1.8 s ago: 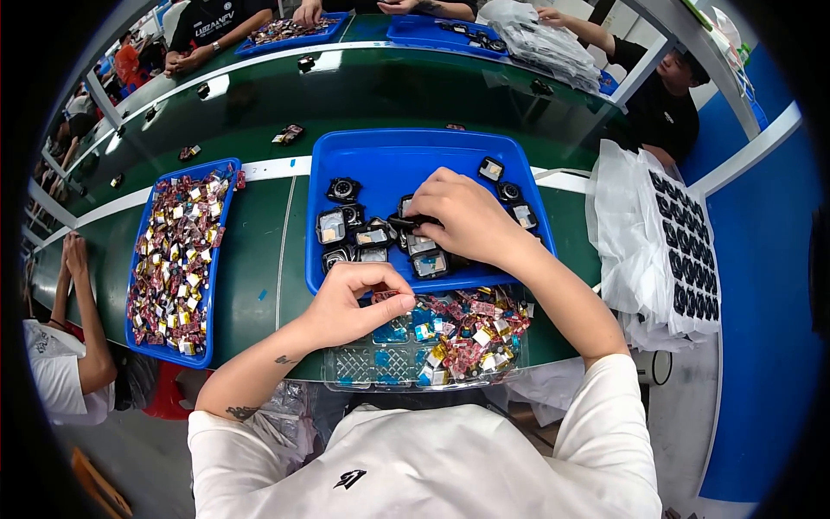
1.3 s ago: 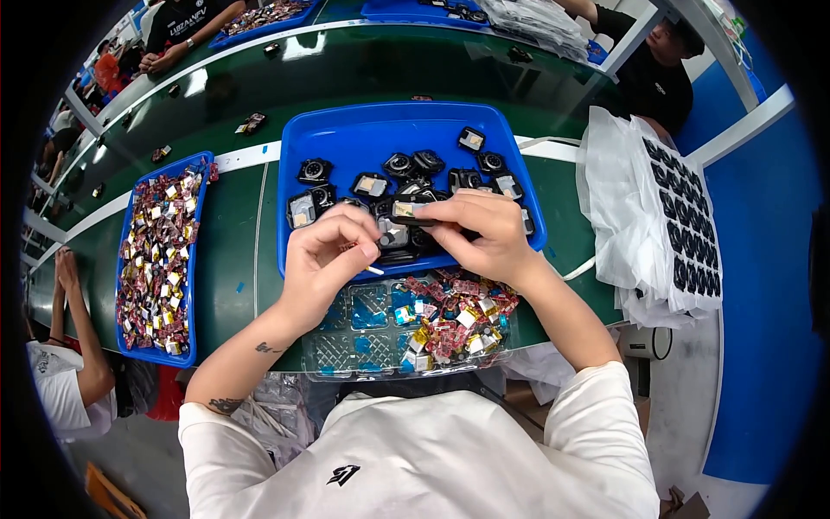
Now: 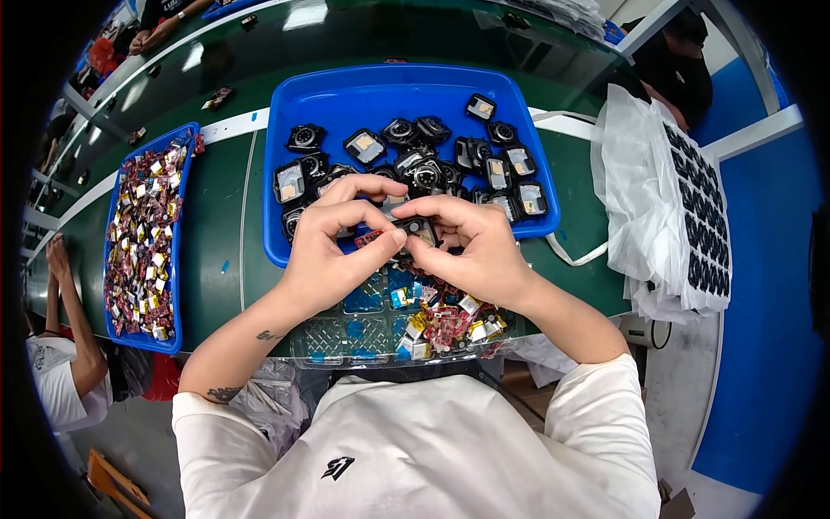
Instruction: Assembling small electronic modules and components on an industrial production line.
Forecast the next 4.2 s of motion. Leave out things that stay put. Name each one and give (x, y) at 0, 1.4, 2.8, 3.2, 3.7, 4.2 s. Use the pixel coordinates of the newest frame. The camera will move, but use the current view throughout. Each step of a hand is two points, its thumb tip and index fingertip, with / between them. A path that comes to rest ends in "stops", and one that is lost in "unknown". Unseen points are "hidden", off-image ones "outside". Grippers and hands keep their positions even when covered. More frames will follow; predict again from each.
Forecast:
black smartwatch case: (418, 231) (425, 221) (491, 21) (480, 58) stops
red circuit board with battery: (371, 239) (403, 231) (483, 22) (479, 59) stops
left hand: (399, 240)/(393, 237) (395, 243)/(393, 243) (406, 262)/(414, 256) (404, 263)/(402, 262) (392, 248)/(380, 270) (382, 236)/(396, 204)
right hand: (411, 244)/(399, 215) (428, 225)/(418, 206) (493, 42)/(492, 37) (521, 49)/(516, 43) (427, 258)/(415, 231) (422, 279)/(431, 265)

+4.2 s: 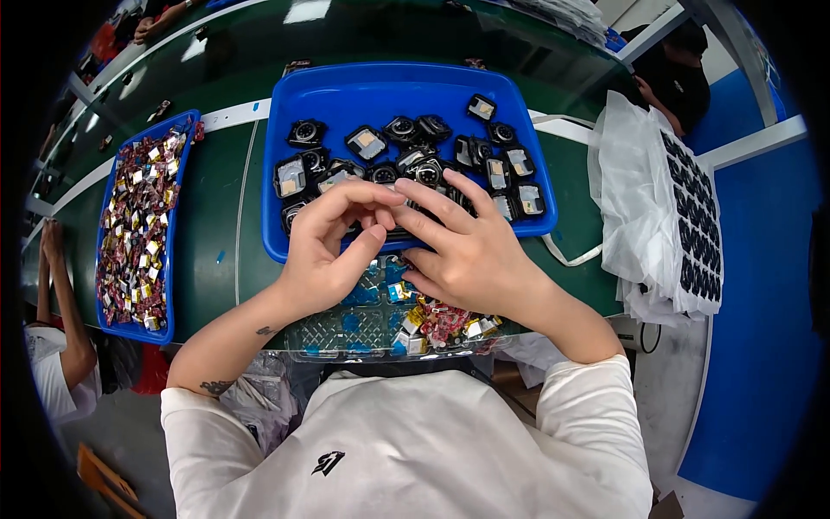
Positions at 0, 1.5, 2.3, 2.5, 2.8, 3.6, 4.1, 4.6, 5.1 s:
red circuit board with battery: hidden (427, 244) (420, 245) (412, 231) (403, 211) (391, 248) (380, 231) (357, 218) (342, 205)
small blue protective film: hidden (464, 245) (451, 231) (448, 228) (432, 201) hidden hidden hidden hidden
left hand: (382, 230)/(398, 197) (403, 248)/(407, 235) (399, 244)/(396, 234) (393, 232)/(388, 230) (379, 211)/(374, 210) (413, 273)/(414, 238) (407, 241)/(410, 235) (381, 226)/(389, 220) (363, 211)/(373, 204)
right hand: (419, 274)/(429, 261) (421, 260)/(428, 160) (435, 255)/(423, 197) (484, 222)/(480, 229) (427, 243)/(419, 195) (430, 241)/(433, 225) (434, 251)/(435, 245) (432, 240)/(426, 228) (419, 261)/(397, 250)

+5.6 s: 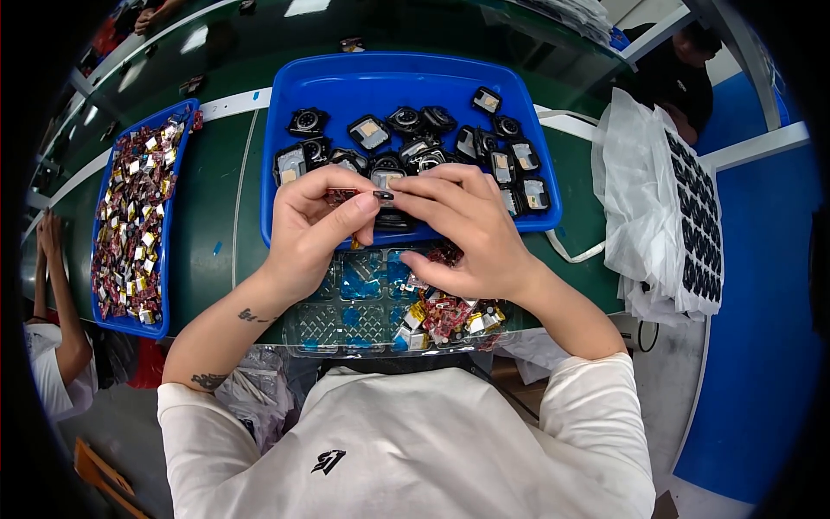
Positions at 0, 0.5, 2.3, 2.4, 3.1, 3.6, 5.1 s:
red circuit board with battery: (342, 197) (369, 228) (392, 229) (392, 229) (410, 219) (422, 229) (424, 245)
black smartwatch case: (394, 219) (416, 225) (419, 221) (420, 219) (430, 209) (444, 215) (444, 220)
left hand: (366, 201)/(377, 193) (391, 243)/(387, 241) (406, 239)/(407, 222) (407, 238)/(408, 220) (404, 240)/(412, 209) (408, 255)/(402, 226) (410, 256)/(401, 252)
right hand: (418, 243)/(398, 201) (429, 233)/(415, 198) (435, 219)/(426, 202) (435, 218)/(427, 201) (446, 202)/(435, 180) (458, 201)/(437, 182) (443, 228)/(440, 204)

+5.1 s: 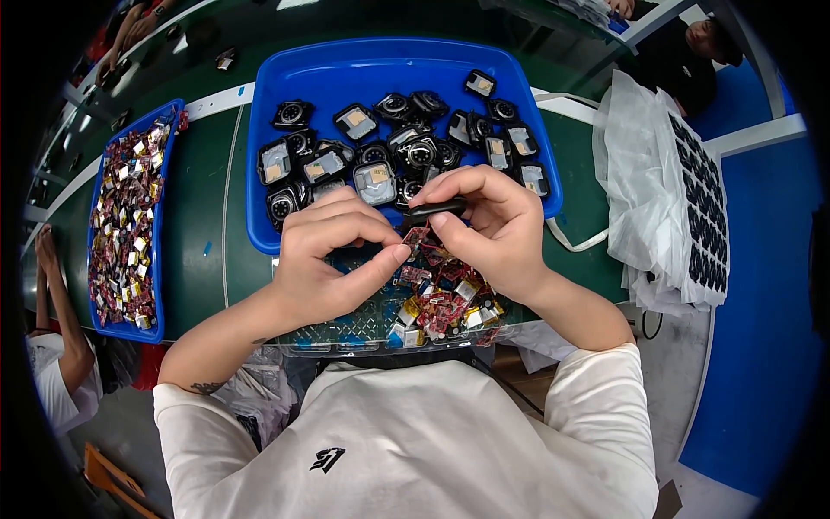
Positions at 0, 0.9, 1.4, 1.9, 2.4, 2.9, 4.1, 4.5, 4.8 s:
red circuit board with battery: (415, 239) (414, 224) (405, 212) (415, 33) (387, 30) stops
black smartwatch case: (436, 211) (426, 210) (413, 200) (426, 30) (385, 29) stops
red circuit board with battery: hidden hidden hidden hidden hidden (415, 277) (392, 309) (409, 249) (409, 251)
left hand: (402, 250)/(392, 246) (397, 236)/(390, 233) (405, 230)/(371, 214) (415, 232)/(404, 225) (340, 165)/(347, 204) (399, 234)/(398, 230) (399, 218)/(395, 221) (388, 241)/(395, 238) (393, 246)/(392, 237)
right hand: (435, 220)/(431, 194) (429, 221)/(433, 208) (425, 199)/(424, 170) (426, 20)/(430, 19) (412, 171)/(420, 152) (446, 281)/(436, 273) (388, 329)/(388, 324) (428, 247)/(431, 241) (427, 249)/(431, 245)

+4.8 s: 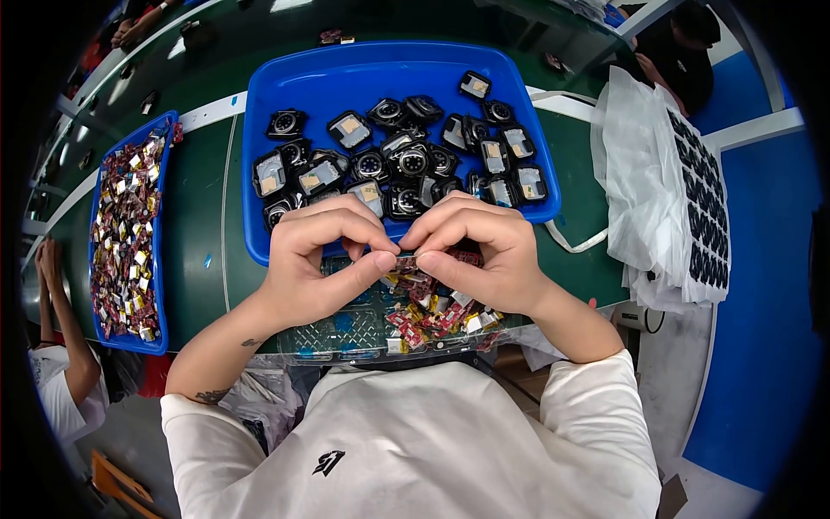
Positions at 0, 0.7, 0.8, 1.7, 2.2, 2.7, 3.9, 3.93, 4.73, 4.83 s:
red circuit board with battery: (406, 261) (387, 246) (384, 243) (364, 240) (370, 255) (346, 229) (358, 247) (358, 247) (401, 241) (407, 233)
black smartwatch case: (442, 189) (442, 189) (442, 189) (442, 189) (442, 189) (437, 199) (405, 240) (404, 241) (421, 234) (426, 227)
left hand: (389, 257)/(388, 248) (386, 257)/(367, 243) (387, 253)/(369, 238) (397, 250)/(396, 242) (400, 271)/(398, 262) (378, 239)/(384, 230) (389, 247)/(386, 242) (389, 245)/(385, 240) (397, 256)/(397, 232) (395, 252)/(389, 232)
right hand: (423, 258)/(428, 254) (424, 258)/(416, 233) (425, 244)/(418, 223) (426, 256)/(424, 256) (424, 253)/(433, 248) (437, 236)/(439, 174) (409, 256)/(392, 213) (409, 257)/(392, 213) (433, 225)/(418, 200) (442, 219)/(427, 191)

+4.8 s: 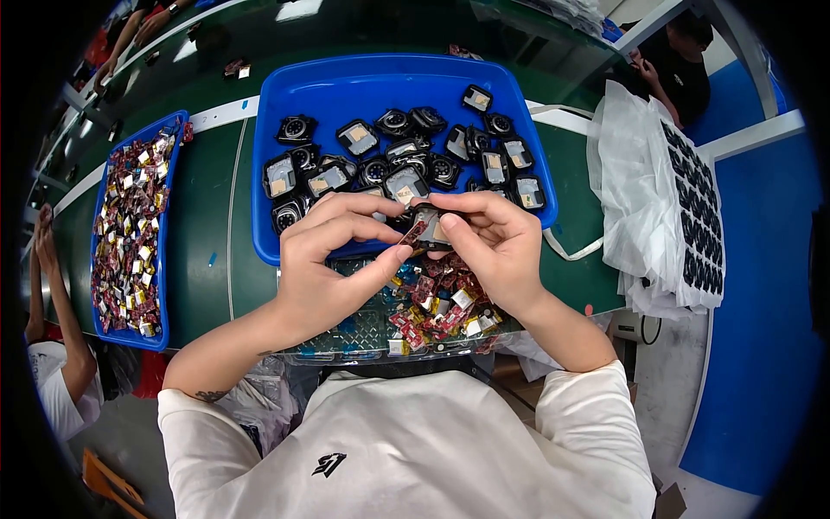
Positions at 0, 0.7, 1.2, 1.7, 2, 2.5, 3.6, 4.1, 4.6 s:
red circuit board with battery: (414, 232) (421, 247) (420, 237) (444, 203) (550, 66) (579, 93) (548, 90) stops
black smartwatch case: (432, 227) (434, 235) (432, 236) (446, 191) (558, 66) (584, 93) (549, 88) stops
red circuit board with battery: hidden hidden hidden hidden hidden hidden (439, 249) (419, 252) (416, 251)
left hand: (399, 253)/(395, 233) (407, 262)/(397, 258) (403, 247)/(395, 245) (403, 248)/(383, 223) (405, 243)/(395, 228) (410, 241)/(407, 230) (411, 270)/(410, 244) (405, 258)/(394, 252) (404, 260)/(396, 253)
right hand: (445, 222)/(432, 196) (436, 240)/(436, 231) (423, 252)/(439, 234) (454, 199)/(444, 178) (566, 58)/(569, 57) (583, 87)/(591, 87) (441, 252)/(441, 218) (432, 251)/(441, 236) (435, 256)/(442, 247)

